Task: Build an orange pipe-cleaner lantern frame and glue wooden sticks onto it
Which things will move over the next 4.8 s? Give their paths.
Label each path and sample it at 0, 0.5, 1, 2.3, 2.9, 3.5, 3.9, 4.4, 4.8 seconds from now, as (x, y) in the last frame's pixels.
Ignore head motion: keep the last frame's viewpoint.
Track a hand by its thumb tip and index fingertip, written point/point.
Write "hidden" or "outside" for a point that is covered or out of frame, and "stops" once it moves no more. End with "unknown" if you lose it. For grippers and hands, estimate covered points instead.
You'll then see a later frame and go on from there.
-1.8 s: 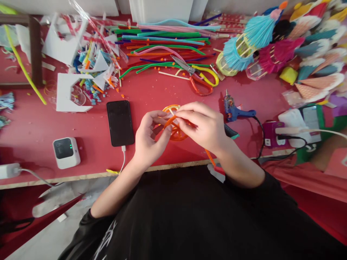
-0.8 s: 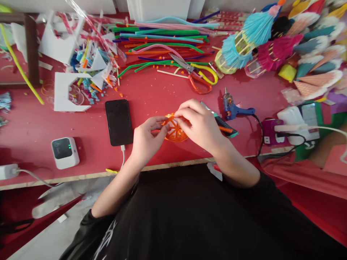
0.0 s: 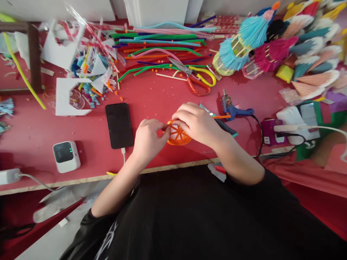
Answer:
orange pipe-cleaner lantern frame: (177, 133) (176, 134) (176, 134) (175, 133) (174, 129) (174, 130) (173, 130) (170, 122) (169, 123)
blue hot glue gun: (231, 110) (231, 110) (231, 110) (231, 110) (230, 110) (229, 110) (232, 110) (220, 125) (201, 127)
left hand: (167, 129)/(168, 133) (165, 131)/(166, 135) (165, 132)/(167, 136) (169, 127)/(170, 125) (173, 140)/(162, 135) (162, 131)/(166, 122) (164, 131)/(162, 125) (167, 132)/(164, 119) (166, 131)/(163, 119)
right hand: (175, 120)/(174, 125) (177, 122)/(176, 125) (178, 124)/(179, 125) (177, 123)/(175, 125) (180, 122)/(178, 124) (228, 120)/(225, 111) (233, 112)/(236, 107) (212, 131)/(210, 124) (202, 129)/(201, 129)

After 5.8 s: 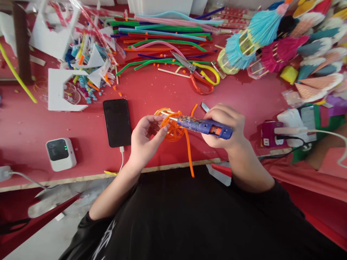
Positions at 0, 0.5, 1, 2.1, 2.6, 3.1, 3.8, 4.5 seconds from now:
orange pipe-cleaner lantern frame: (171, 124) (171, 125) (172, 127) (172, 130) (175, 131) (176, 131) (175, 132) (177, 134)
blue hot glue gun: (203, 126) (203, 126) (222, 110) (228, 111) stops
left hand: (167, 128)/(162, 121) (169, 129)/(164, 121) (164, 128)/(159, 122) (162, 129)/(160, 125) (164, 131)/(163, 125) (168, 138)/(165, 129) (162, 128)/(165, 129) (166, 132)/(166, 135)
right hand: (205, 127)/(208, 128) (207, 127)/(210, 128) (224, 117)/(222, 111) (179, 122)/(180, 126) (175, 124)/(176, 126) (173, 125)/(176, 128) (173, 125)/(172, 128) (175, 125)/(171, 127)

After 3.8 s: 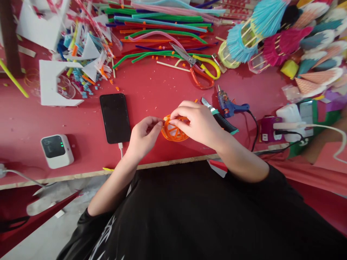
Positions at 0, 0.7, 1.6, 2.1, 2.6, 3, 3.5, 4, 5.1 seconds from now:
orange pipe-cleaner lantern frame: (175, 128) (177, 130) (177, 129) (177, 129) (178, 129) (178, 130) (177, 131) (180, 133) (180, 133)
left hand: (161, 124)/(164, 124) (165, 128)/(166, 131) (165, 127)/(165, 126) (168, 125)/(167, 125) (166, 125)/(165, 126) (167, 126)/(165, 128) (172, 123)/(171, 120) (171, 127)/(174, 123) (169, 129)/(174, 122)
right hand: (172, 121)/(171, 123) (175, 121)/(170, 123) (177, 119)/(172, 118) (178, 119)/(173, 117) (189, 123)/(188, 126) (186, 123)/(185, 124) (182, 120)/(182, 124) (185, 123)/(184, 124) (191, 135)/(187, 138)

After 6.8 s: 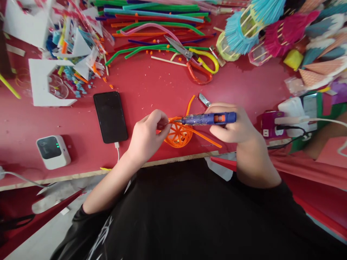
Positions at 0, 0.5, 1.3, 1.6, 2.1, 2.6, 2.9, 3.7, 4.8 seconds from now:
blue hot glue gun: (221, 116) (206, 125) (217, 124) (232, 106) (230, 104) stops
left hand: (165, 127)/(165, 126) (165, 128)/(166, 127) (166, 127)/(171, 120) (167, 128)/(172, 119) (166, 128)/(170, 122) (167, 128)/(170, 123) (167, 128)/(170, 124) (165, 129)/(170, 123) (165, 139)/(159, 132)

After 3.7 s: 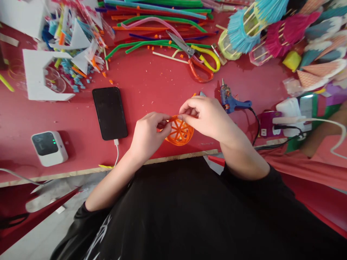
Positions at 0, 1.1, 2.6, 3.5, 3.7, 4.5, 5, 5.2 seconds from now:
left hand: (165, 126)/(171, 121) (166, 136)/(160, 129) (166, 122)/(166, 118) (170, 126)/(166, 124) (171, 126)/(169, 126) (177, 127)/(174, 129) (176, 124)/(175, 126) (176, 125)/(175, 126)

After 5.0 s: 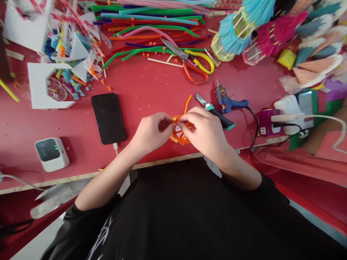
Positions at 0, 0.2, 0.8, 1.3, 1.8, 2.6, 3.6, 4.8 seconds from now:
right hand: (182, 122)/(178, 126) (183, 122)/(178, 126) (182, 120)/(180, 124) (182, 120)/(180, 125) (182, 120)/(181, 126) (184, 130)/(179, 134) (231, 110)/(226, 99) (225, 108)/(225, 99)

